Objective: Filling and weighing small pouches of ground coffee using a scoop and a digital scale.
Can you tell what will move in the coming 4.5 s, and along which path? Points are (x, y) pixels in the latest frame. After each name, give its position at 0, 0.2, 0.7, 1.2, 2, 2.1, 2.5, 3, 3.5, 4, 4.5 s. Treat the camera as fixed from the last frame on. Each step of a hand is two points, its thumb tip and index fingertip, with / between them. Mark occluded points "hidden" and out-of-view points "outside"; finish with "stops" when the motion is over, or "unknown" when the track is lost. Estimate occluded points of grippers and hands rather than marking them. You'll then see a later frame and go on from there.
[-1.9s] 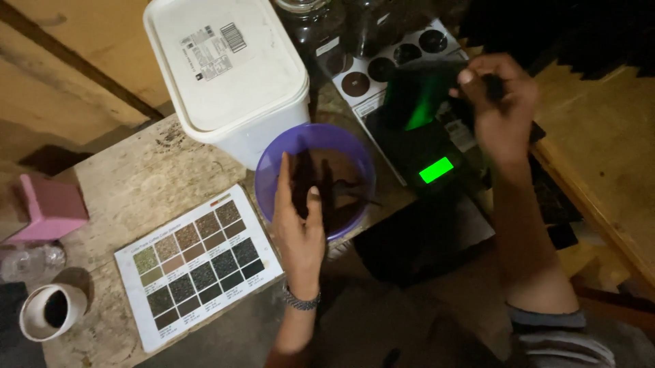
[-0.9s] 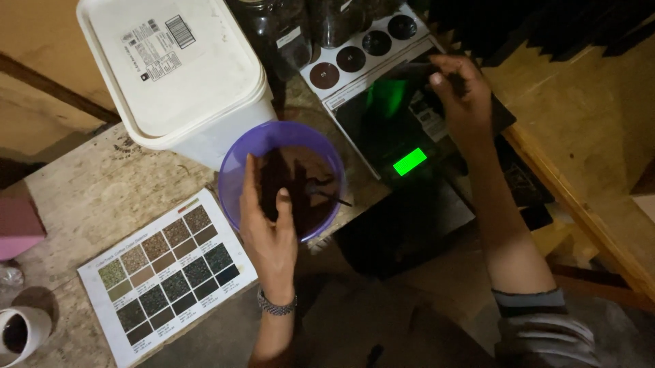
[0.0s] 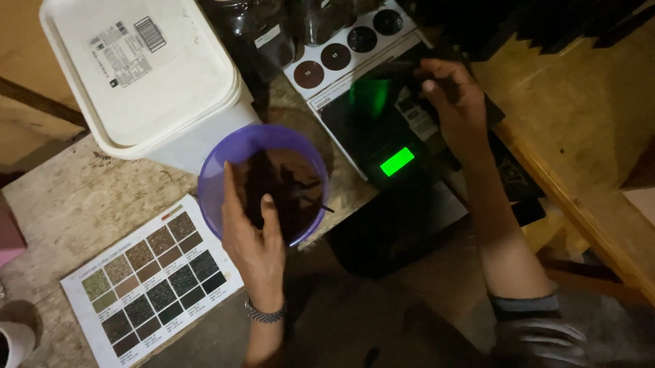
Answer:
black coffee pouch: (381, 94) (383, 93) (386, 96) (385, 92) (381, 90) (380, 90) (382, 88) (385, 88) (382, 88) (373, 95) (296, 143)
left hand: (262, 196)/(225, 168) (267, 195)/(229, 168) (281, 190)/(243, 165) (278, 193)/(239, 167) (276, 194)/(232, 165) (276, 194)/(234, 167) (280, 191)/(238, 163) (288, 185)/(243, 158) (287, 189)/(243, 161) (273, 197)/(237, 167) (241, 178)/(315, 148)
right hand: (428, 83)/(425, 73) (426, 92)/(425, 74) (431, 101)/(430, 81) (421, 104)/(420, 80) (418, 90)/(415, 63) (420, 89)/(416, 66) (426, 85)/(423, 63) (424, 78)/(422, 59) (418, 75)/(416, 57) (409, 73)/(413, 72) (343, 119)/(350, 115)

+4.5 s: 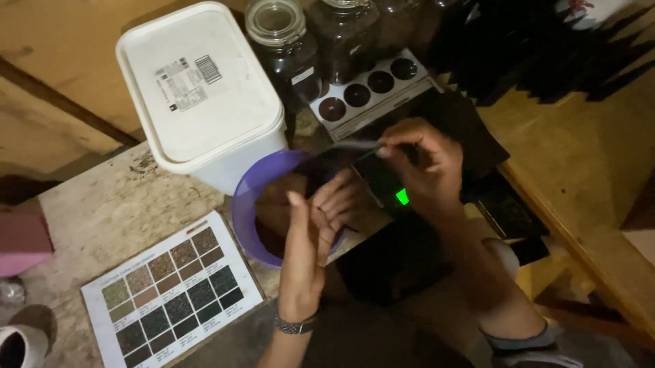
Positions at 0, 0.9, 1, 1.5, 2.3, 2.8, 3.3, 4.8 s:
black coffee pouch: (338, 167) (201, 206) (191, 211) (181, 218) (172, 222) (176, 222) (175, 223) (222, 210)
small black scoop: (330, 218) (316, 214) (317, 213) (293, 195) (285, 213) (291, 204) (285, 213) (288, 193)
left hand: (293, 193)/(350, 172) (191, 217)/(208, 184) (185, 221)/(203, 189) (177, 227)/(193, 197) (175, 229)/(189, 204) (186, 230)/(196, 205) (181, 230)/(195, 203) (222, 211)/(235, 201)
right hand: (380, 148)/(387, 146) (321, 226)/(322, 209) (322, 227)/(324, 211) (304, 204)/(310, 204) (293, 207)/(306, 207) (298, 205)/(307, 208) (289, 206)/(303, 211) (294, 197)/(293, 195)

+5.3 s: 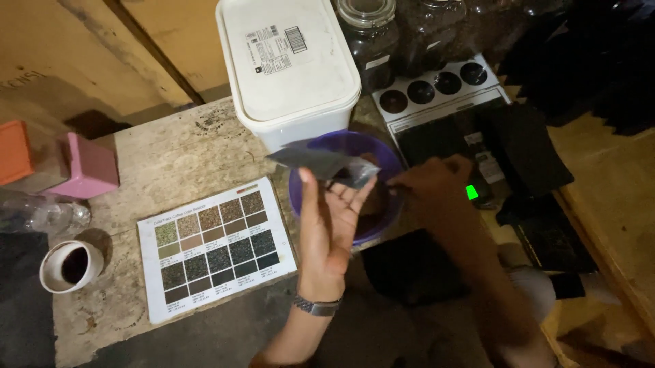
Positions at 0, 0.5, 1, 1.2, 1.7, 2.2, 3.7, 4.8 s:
black coffee pouch: (322, 165) (357, 171) (364, 170) (374, 160) (474, 118) (471, 127) stops
left hand: (295, 169)/(336, 148) (321, 167)/(381, 165) (350, 180)/(351, 176) (344, 174)/(341, 162) (352, 179)/(341, 163) (362, 179)/(346, 165) (364, 176)/(350, 166) (359, 180)/(347, 169)
right hand: (401, 186)/(396, 187) (394, 173)/(400, 166) (396, 160)/(399, 151) (419, 148)/(423, 141) (535, 95)/(532, 102) (513, 116)/(514, 113) (513, 172)/(509, 160) (513, 138)/(530, 105)

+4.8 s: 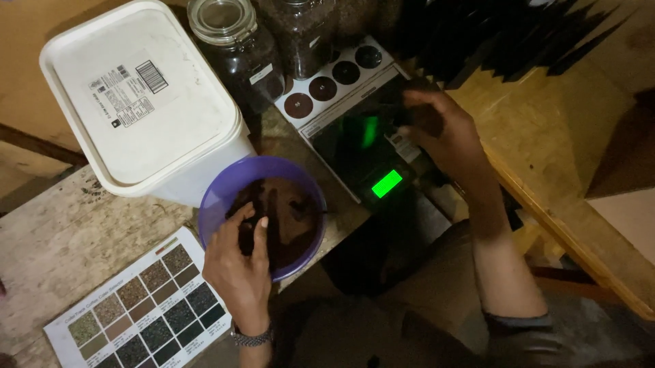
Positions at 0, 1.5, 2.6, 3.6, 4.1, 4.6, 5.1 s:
black coffee pouch: (366, 128) (410, 174) (475, 188) (526, 187) (556, 181) (587, 154) (571, 133)
left hand: (261, 220)/(248, 210) (408, 167)/(405, 169) (505, 182)/(488, 178) (543, 181)/(534, 175) (572, 171)/(561, 165) (597, 146)/(583, 140) (583, 134)/(572, 130)
right hand: (402, 132)/(407, 97) (454, 150)/(459, 148) (497, 185)/(503, 182) (534, 182)/(546, 180) (582, 173)/(585, 177) (568, 162)/(613, 145) (506, 160)/(564, 129)

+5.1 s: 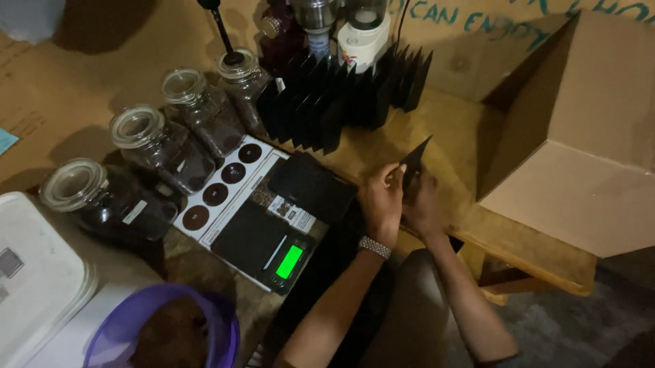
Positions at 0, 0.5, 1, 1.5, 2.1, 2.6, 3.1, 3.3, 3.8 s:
black coffee pouch: (413, 164) (409, 130) (406, 104) (401, 101) (398, 101) (398, 104) (395, 109) stops
left hand: (404, 168)/(398, 167) (398, 136)/(398, 131) (400, 132)/(392, 123) (401, 124)/(389, 113) (399, 126)/(385, 114) (402, 141)/(388, 132) (366, 203)/(361, 188) (328, 221)/(320, 205) (313, 229)/(305, 210)
right hand: (388, 199)/(416, 159) (388, 158)/(404, 130) (395, 138)/(409, 107) (396, 128)/(404, 102) (391, 127)/(404, 100) (389, 131)/(404, 101) (385, 141)/(413, 106) (412, 138)/(409, 138) (376, 140)/(403, 113)

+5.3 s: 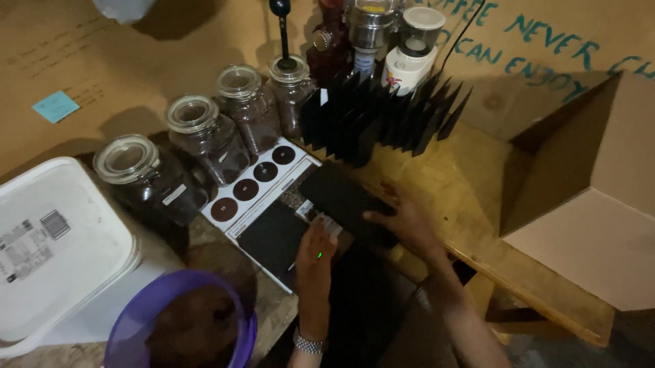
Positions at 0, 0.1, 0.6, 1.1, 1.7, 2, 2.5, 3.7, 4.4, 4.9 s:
black coffee pouch: (346, 199) (346, 199) (346, 199) (339, 196) (352, 208) (345, 216) (331, 221) (348, 243) (345, 239) (331, 238)
left hand: (334, 240)/(317, 219) (330, 239)/(316, 221) (322, 242)/(323, 229) (333, 243)/(332, 235) (336, 236)/(330, 226) (343, 252)/(338, 257) (342, 257)/(331, 244) (346, 268)/(339, 250) (354, 265)/(332, 238) (342, 250)/(320, 234)
right hand: (366, 215)/(383, 181) (350, 225)/(370, 185) (341, 226)/(366, 183) (332, 230)/(365, 185) (340, 260)/(400, 211) (342, 279)/(409, 229) (373, 254)/(374, 248) (353, 268)/(353, 261) (350, 265)/(352, 260) (350, 276)/(351, 267)

